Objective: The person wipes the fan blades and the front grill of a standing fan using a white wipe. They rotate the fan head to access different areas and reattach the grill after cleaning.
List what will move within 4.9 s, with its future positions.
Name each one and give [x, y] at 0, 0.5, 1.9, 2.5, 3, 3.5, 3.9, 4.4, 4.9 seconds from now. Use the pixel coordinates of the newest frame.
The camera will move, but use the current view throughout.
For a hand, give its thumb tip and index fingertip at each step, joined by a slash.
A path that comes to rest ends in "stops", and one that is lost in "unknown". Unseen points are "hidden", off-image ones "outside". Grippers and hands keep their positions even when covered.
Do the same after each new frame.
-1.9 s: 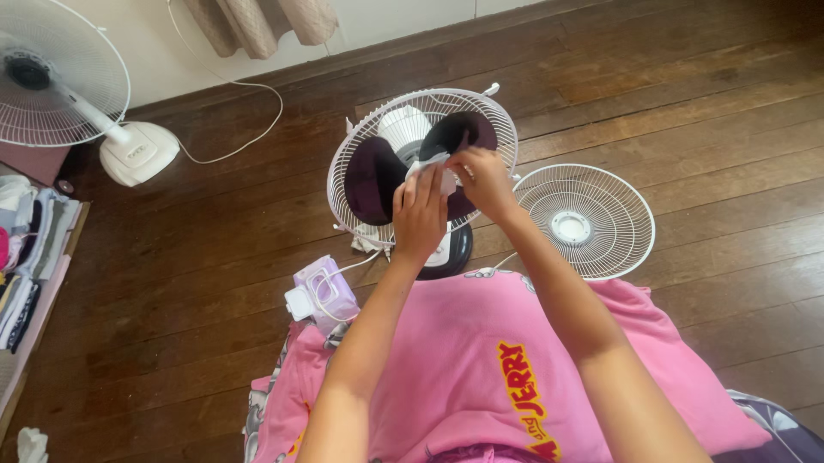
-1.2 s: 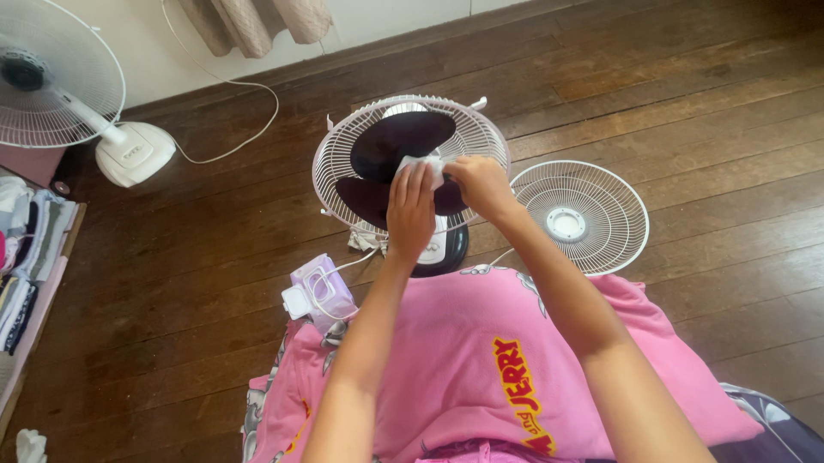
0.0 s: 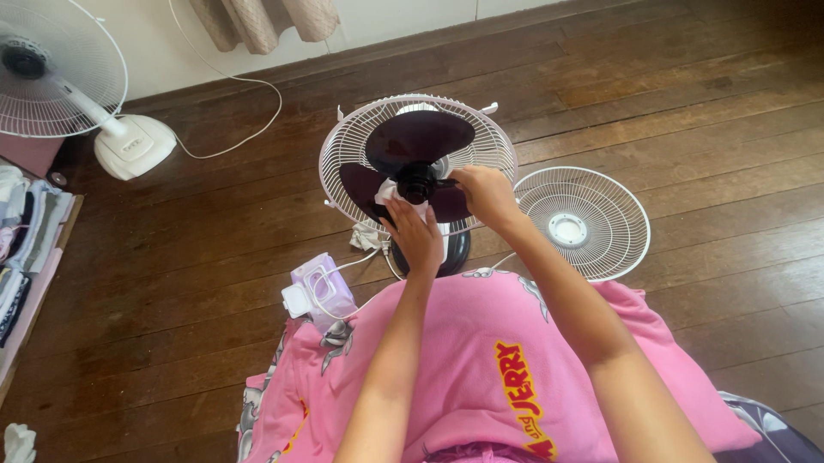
white wipe: [399, 199] [402, 203] [400, 211] [424, 143] [451, 142] [393, 154] [394, 197] [426, 220] [439, 216]
left hand: [429, 209]/[399, 198] [427, 219]/[403, 201] [423, 229]/[398, 207] [435, 175]/[425, 132] [451, 183]/[455, 132] [400, 184]/[396, 146] [385, 212]/[400, 187] [438, 241]/[422, 210] [460, 220]/[429, 203]
right hand: [458, 187]/[451, 177] [456, 186]/[451, 177] [458, 184]/[454, 177] [460, 185]/[454, 177] [461, 185]/[454, 178] [463, 183]/[452, 175] [461, 184]/[453, 176] [467, 184]/[457, 176] [470, 201]/[456, 195]

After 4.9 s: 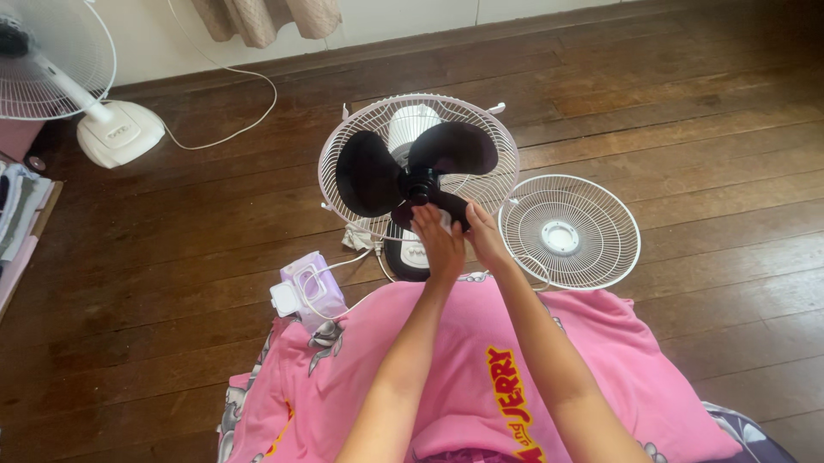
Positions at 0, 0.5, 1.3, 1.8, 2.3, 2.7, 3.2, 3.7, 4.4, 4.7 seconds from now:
white wipe: [438, 219] [414, 218] [421, 267] [427, 266] [493, 254] [504, 55] [438, 96] [449, 92] [363, 120] [395, 106]
left hand: [458, 223]/[428, 205] [427, 218]/[403, 202] [395, 250]/[408, 243] [405, 245]/[414, 240] [381, 79]/[389, 75] [416, 65]/[413, 97] [417, 62]/[421, 83] [342, 93]/[362, 105] [347, 112]/[362, 132] [346, 113]/[366, 125]
right hand: [470, 205]/[455, 198] [467, 208]/[449, 204] [439, 261]/[429, 248] [442, 264]/[430, 256] [515, 261]/[498, 239] [515, 102]/[509, 72] [448, 114]/[448, 110] [460, 109]/[473, 119] [366, 123]/[380, 125] [395, 96]/[401, 104]

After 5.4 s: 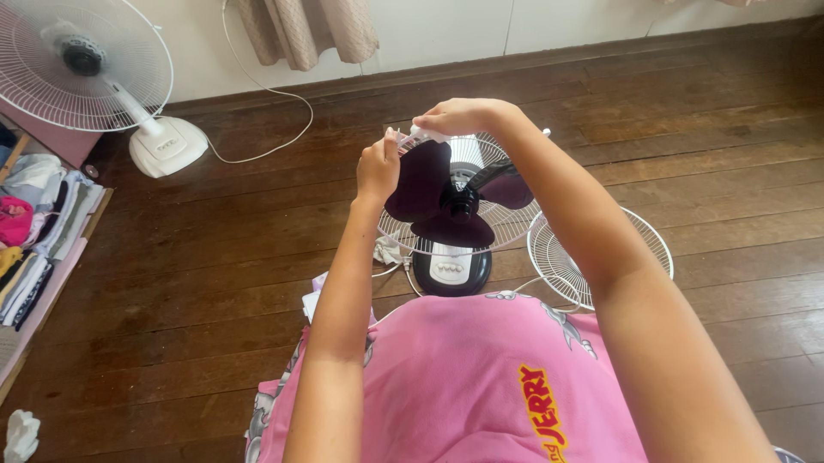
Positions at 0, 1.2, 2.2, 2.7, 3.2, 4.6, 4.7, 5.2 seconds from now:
white wipe: [422, 131] [461, 95] [453, 127] [504, 125] [536, 102] [534, 174] [533, 200] [555, 154]
left hand: [388, 131]/[400, 144] [388, 130]/[403, 140] [389, 130]/[402, 144] [391, 129]/[404, 143] [387, 125]/[403, 135] [508, 117]/[477, 123] stops
right hand: [421, 120]/[425, 125] [477, 81]/[474, 94] [455, 123]/[447, 114] [512, 125]/[515, 125] [556, 98]/[546, 104] [543, 189]/[534, 179] [541, 198]/[532, 191] [579, 152]/[567, 133]

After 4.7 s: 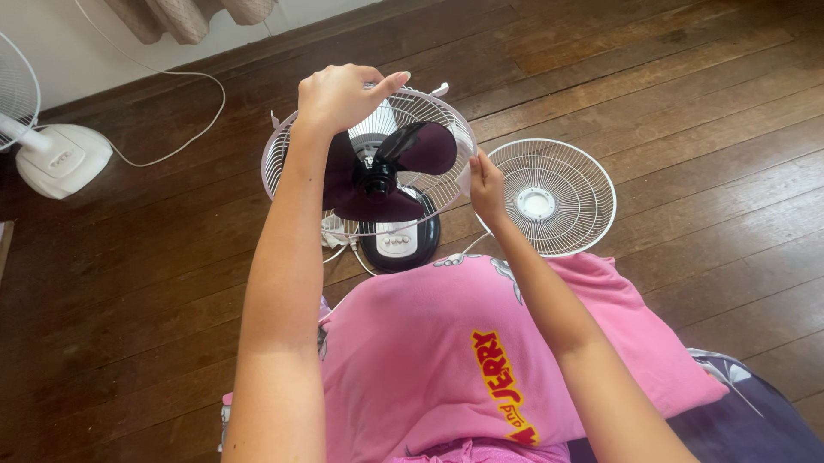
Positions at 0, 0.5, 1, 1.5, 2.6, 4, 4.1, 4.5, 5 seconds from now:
white wipe: [463, 161] [470, 110] [429, 105] [438, 122] [415, 175] [405, 197] [405, 199] [398, 212] [386, 223]
right hand: [471, 157]/[462, 150] [493, 105]/[479, 85] [451, 93]/[429, 106] [466, 122]/[442, 126] [421, 185]/[422, 169] [409, 219]/[407, 216] [413, 211]/[412, 209] [368, 241]/[362, 224] [402, 242]/[390, 226]

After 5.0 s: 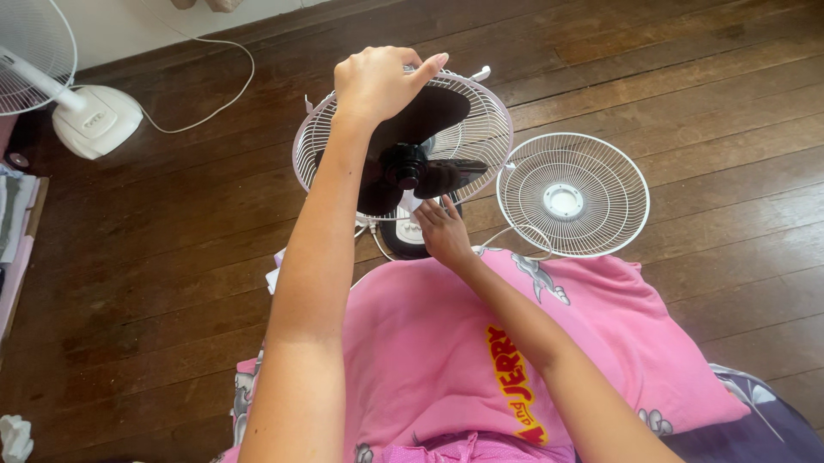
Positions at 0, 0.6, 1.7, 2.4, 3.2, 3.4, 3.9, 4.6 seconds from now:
white wipe: [412, 205] [411, 205] [445, 145] [431, 164] [435, 163] [434, 164] [445, 170] [486, 101]
right hand: [427, 226]/[416, 208] [389, 229]/[381, 210] [464, 139]/[463, 127] [444, 168]/[433, 157] [442, 176]/[430, 163] [450, 181]/[437, 164] [447, 186]/[436, 173] [462, 152]/[459, 121]

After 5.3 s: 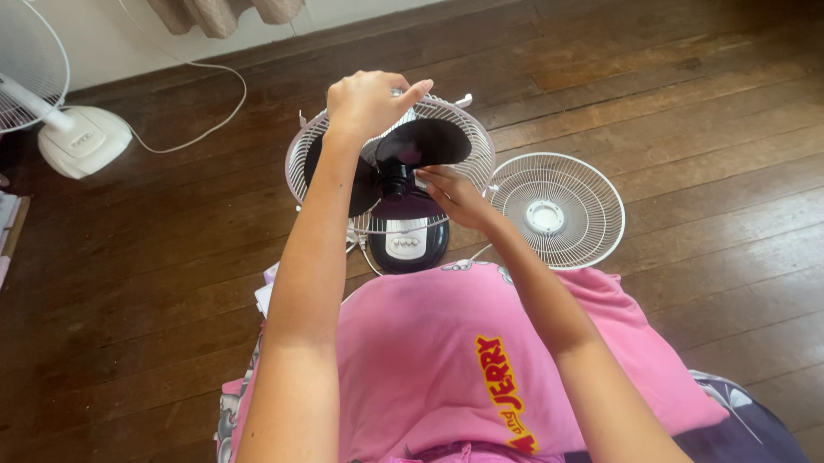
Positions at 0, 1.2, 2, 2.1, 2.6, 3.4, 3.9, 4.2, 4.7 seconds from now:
white wipe: [422, 179] [469, 139] [434, 160] [434, 163] [431, 178] [390, 193] [401, 243] [401, 237] [408, 231]
left hand: [430, 86]/[406, 94] [434, 87]/[409, 96] [437, 87]/[412, 93] [435, 87]/[411, 93] [434, 85]/[409, 92] [388, 186]/[380, 174] [377, 238]/[378, 239] [373, 243]/[391, 236] [401, 234]/[399, 236]
right hand: [428, 187]/[417, 172] [485, 166]/[471, 156] [446, 163]/[442, 166] [434, 162]/[424, 159] [448, 177]/[440, 166] [437, 184]/[434, 173] [428, 236]/[426, 225] [430, 232]/[420, 229] [422, 228]/[417, 232]

